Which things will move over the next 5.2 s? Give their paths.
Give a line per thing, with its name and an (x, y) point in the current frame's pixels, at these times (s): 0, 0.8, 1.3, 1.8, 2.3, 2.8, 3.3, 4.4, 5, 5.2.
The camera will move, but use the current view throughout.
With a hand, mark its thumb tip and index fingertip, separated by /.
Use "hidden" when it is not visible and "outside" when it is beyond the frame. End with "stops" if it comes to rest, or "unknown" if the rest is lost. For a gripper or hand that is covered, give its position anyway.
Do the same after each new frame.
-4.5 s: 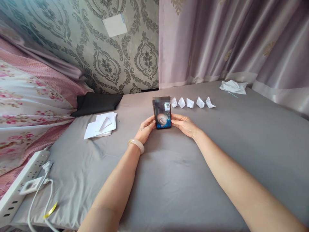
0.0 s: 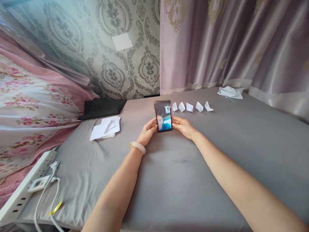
right hand: (170, 124)/(168, 117) (170, 124)/(166, 117) (170, 124)/(168, 117) (170, 123)/(167, 117) (171, 123)/(168, 116) (172, 124)/(168, 117) (179, 118)/(171, 112) (171, 120)/(168, 118) stops

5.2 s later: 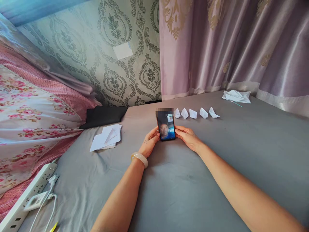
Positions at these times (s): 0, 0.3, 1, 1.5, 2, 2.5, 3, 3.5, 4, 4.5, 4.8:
right hand: (174, 129)/(171, 126) (174, 129)/(170, 126) (174, 130)/(170, 126) (174, 130)/(170, 126) (174, 130)/(170, 126) (174, 130)/(170, 126) (174, 130)/(170, 126) (174, 130)/(170, 126) (174, 130)/(170, 126) (197, 113)/(196, 107) (186, 118)/(183, 115)

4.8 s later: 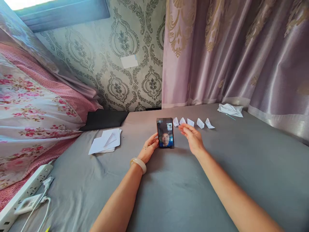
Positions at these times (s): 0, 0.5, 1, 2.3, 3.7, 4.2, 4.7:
right hand: (184, 127)/(182, 124) (172, 137)/(169, 135) stops

